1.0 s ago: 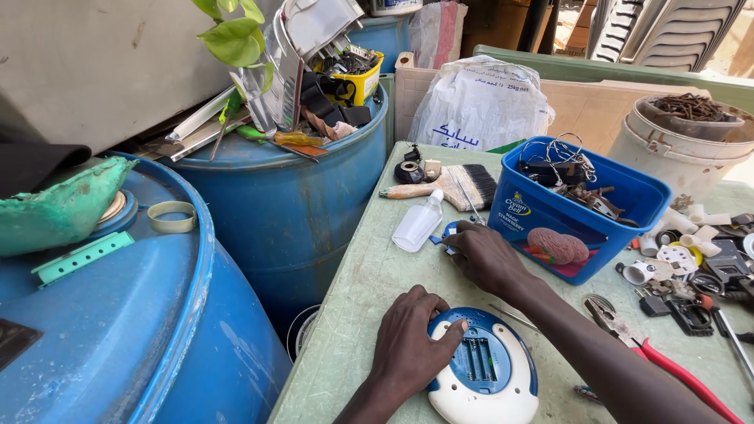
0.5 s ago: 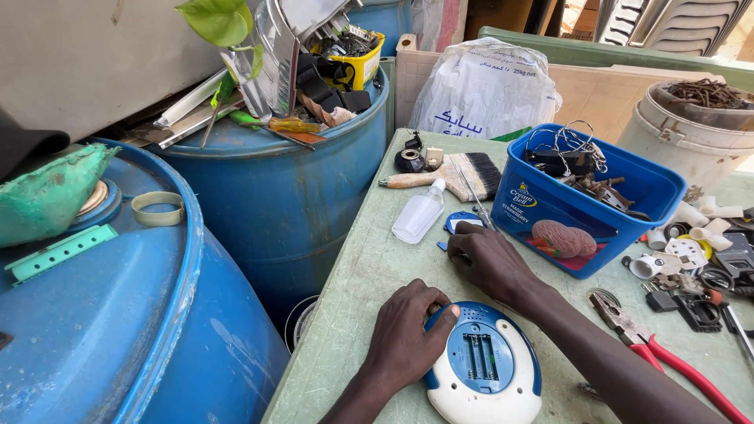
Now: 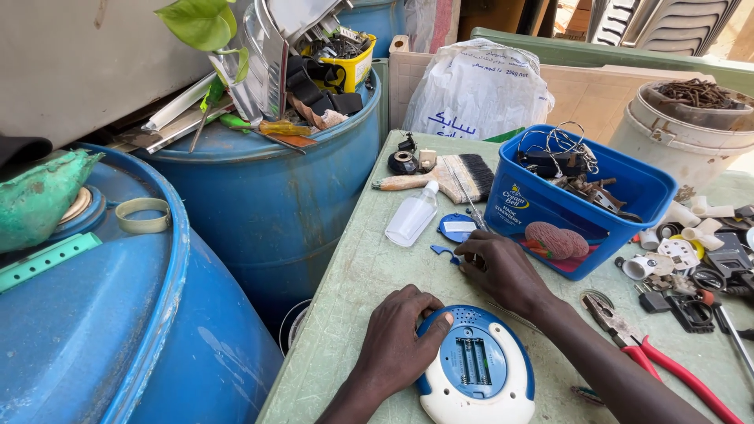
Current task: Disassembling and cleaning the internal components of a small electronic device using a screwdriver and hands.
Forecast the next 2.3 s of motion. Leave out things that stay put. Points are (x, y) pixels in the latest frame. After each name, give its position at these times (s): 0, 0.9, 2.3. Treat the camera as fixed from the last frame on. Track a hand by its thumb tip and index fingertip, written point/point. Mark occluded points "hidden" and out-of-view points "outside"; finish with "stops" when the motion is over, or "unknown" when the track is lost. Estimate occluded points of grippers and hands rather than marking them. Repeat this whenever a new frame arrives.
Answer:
small curved blue plastic piece: (445, 252) (467, 289) (469, 330)
right hand: (460, 265)/(453, 253) (487, 308)/(485, 300) (486, 347)/(477, 338)

